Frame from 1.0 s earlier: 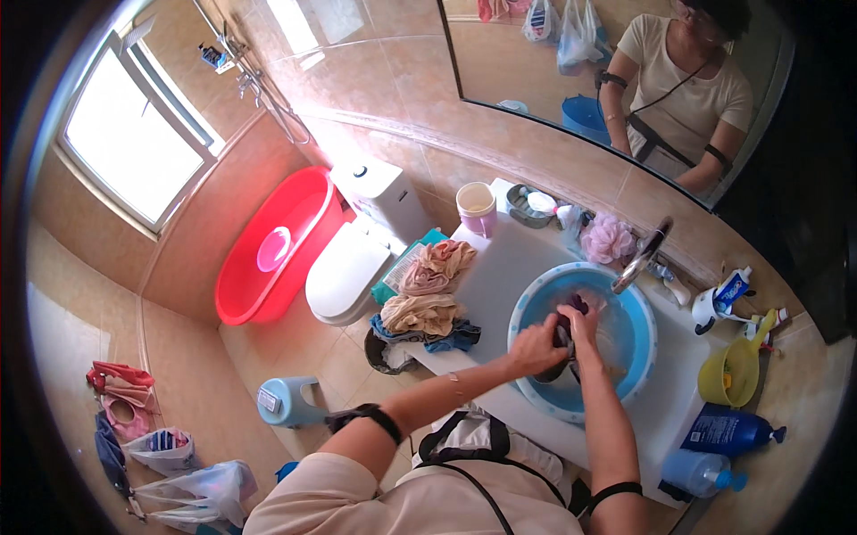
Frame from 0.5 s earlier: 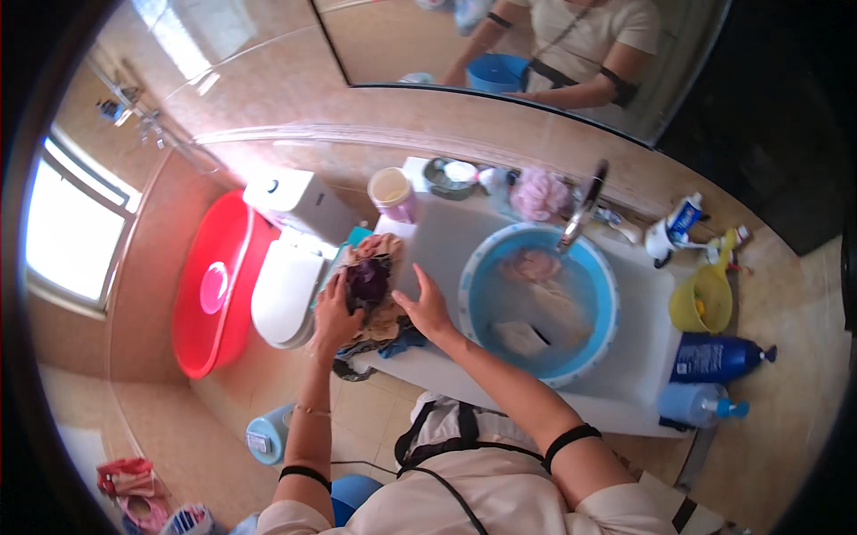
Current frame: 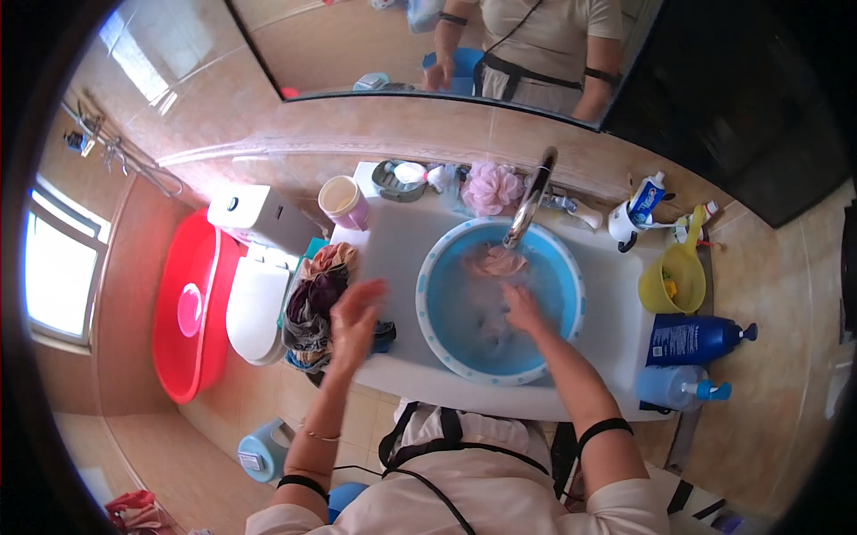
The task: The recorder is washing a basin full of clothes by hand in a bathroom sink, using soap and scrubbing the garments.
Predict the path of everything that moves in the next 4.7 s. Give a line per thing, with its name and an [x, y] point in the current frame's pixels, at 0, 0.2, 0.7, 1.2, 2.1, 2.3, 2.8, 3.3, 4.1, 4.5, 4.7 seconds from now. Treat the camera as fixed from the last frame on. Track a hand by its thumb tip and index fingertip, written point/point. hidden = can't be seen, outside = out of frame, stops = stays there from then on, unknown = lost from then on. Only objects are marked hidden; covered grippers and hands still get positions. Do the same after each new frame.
cream and pink garments with black trim: [497, 294] [498, 293] [511, 291] [509, 283] [537, 331] [540, 316] [500, 321] [523, 322] [598, 315] [638, 318] [585, 329]
left hand: [381, 307]/[380, 279] [456, 282]/[475, 297] [474, 300]/[472, 293] [477, 319]/[465, 303] [454, 276]/[477, 297] [462, 295]/[479, 300] [461, 309]/[470, 314] [439, 283]/[477, 292] [484, 294]/[525, 305] [462, 294]/[489, 305] [495, 322]/[493, 316]
right hand: [505, 315]/[504, 284] [483, 311]/[477, 281] [495, 279]/[513, 255] [507, 297]/[513, 278] [467, 336]/[471, 311] [485, 298]/[491, 281] [472, 312]/[466, 287] [461, 344]/[456, 325] [526, 287]/[501, 276] [490, 278]/[495, 267] [471, 282]/[477, 276]

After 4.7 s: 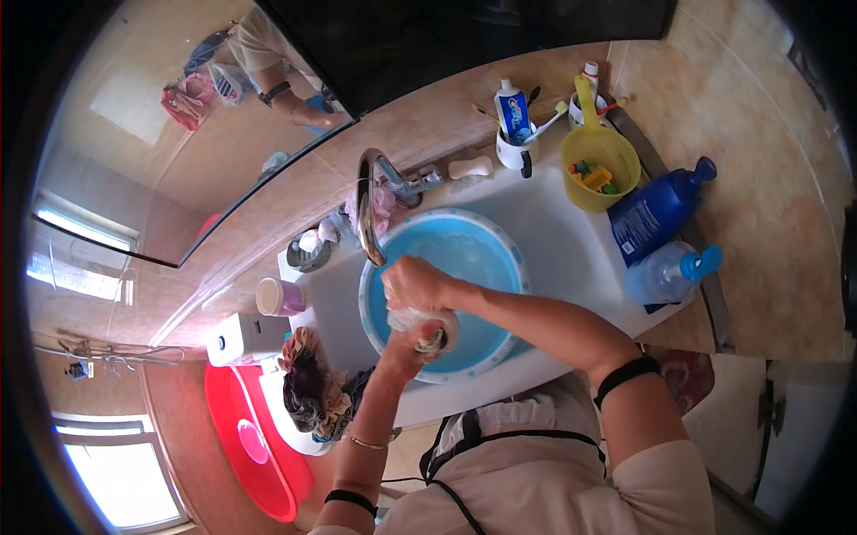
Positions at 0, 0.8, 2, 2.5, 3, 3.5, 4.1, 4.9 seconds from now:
blue plastic basin with white rim: [445, 294] [445, 294] [445, 304] [445, 317] [425, 324] [437, 302] stops
cream and pink garments with black trim: [423, 325] [377, 354] [347, 398] [353, 387] [371, 377] [441, 325] [433, 324] [433, 324]
chrome faucet with lever: [376, 190] [376, 190] [376, 190] [376, 190] [376, 190] [376, 190] [394, 191] [383, 201]
left hand: [432, 325]/[436, 317] [394, 361]/[389, 349] [367, 407]/[351, 391] [369, 400]/[361, 382] [388, 388]/[375, 360] [441, 347]/[411, 317] [350, 414]/[291, 371] [318, 414]/[334, 423]
right hand: [394, 302]/[398, 293] [467, 301]/[471, 258] [488, 267]/[486, 245] [489, 248]/[505, 253] [488, 251]/[508, 264] [518, 245]/[509, 244] [451, 185]/[437, 160] [294, 378]/[282, 345]

